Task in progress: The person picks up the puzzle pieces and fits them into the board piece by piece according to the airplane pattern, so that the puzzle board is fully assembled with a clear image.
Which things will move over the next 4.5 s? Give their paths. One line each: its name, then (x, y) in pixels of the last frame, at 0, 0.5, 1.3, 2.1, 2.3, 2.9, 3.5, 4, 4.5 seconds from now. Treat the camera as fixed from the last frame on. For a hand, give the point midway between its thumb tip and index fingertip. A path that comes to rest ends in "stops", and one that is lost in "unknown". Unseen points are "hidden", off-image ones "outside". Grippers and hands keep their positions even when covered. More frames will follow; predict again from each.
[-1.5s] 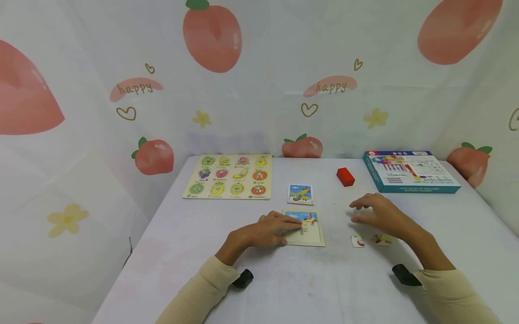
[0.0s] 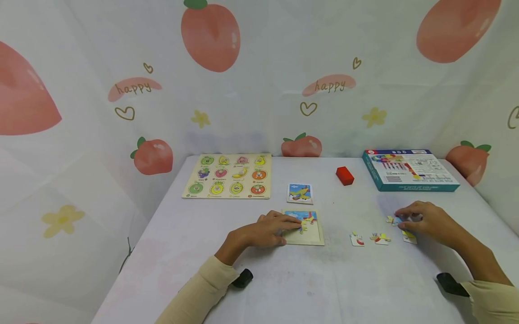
blue and yellow puzzle piece: (394, 220) (394, 219) (392, 218) (350, 220) (338, 223) (315, 224) (311, 223) stops
right hand: (396, 223) (398, 223) (397, 223) (353, 225) (340, 227) (318, 229) (314, 229) (313, 230) (310, 232)

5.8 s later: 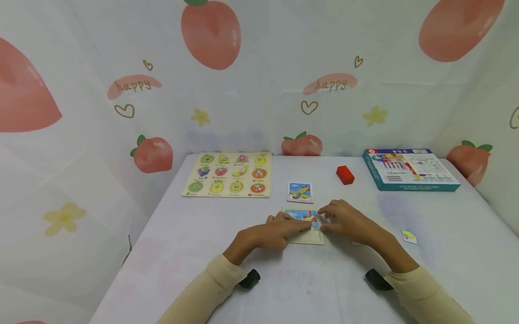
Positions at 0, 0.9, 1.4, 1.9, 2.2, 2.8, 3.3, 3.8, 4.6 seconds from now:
white puzzle piece with red patch: hidden (357, 240) (355, 239) (340, 233) (325, 230) (304, 230) (294, 232) stops
right hand: (318, 225) (359, 245) (356, 246) (342, 238) (328, 235) (305, 235) (295, 238) (293, 238) (291, 240)

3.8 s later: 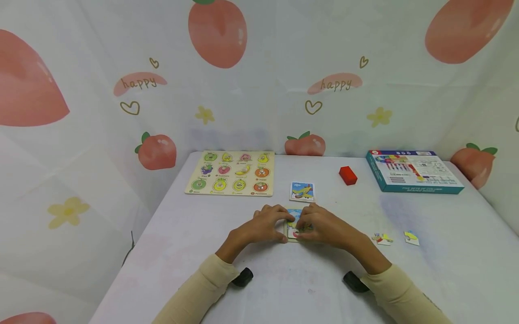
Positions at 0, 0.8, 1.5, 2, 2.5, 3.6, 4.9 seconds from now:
yellow and red puzzle piece: (383, 238) (383, 238) (383, 238) hidden hidden (381, 239) (342, 230)
right hand: (295, 237) (294, 239) (297, 240) (328, 233) (367, 240) (385, 245) (345, 236)

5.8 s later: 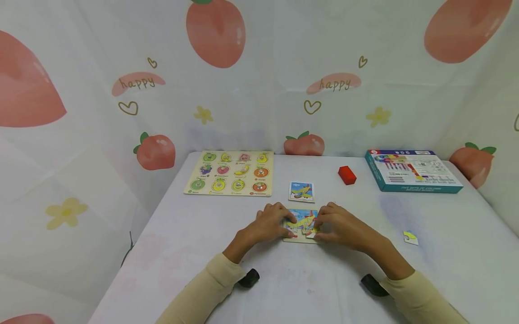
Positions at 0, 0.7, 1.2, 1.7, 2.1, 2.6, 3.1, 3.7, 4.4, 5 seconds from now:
right hand: (313, 238) (305, 238) (302, 240) (300, 240) (301, 236) (309, 228) (347, 224) (398, 234) (415, 241) (415, 242)

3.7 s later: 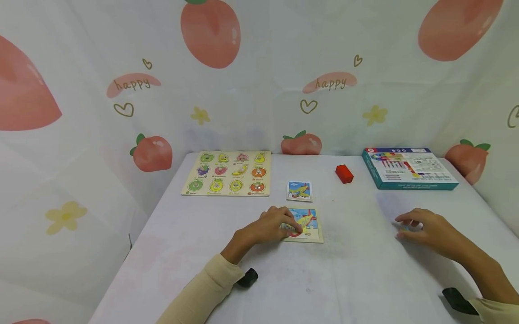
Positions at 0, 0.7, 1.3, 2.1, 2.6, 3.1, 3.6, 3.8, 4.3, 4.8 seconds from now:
white and yellow corner puzzle piece: hidden (408, 235) (408, 236) (379, 229) (345, 229) (321, 232) (313, 232) stops
right hand: (395, 232) (412, 238) (413, 239) (382, 235) (346, 236) (323, 238) (315, 238) (314, 238) (312, 238) (310, 236)

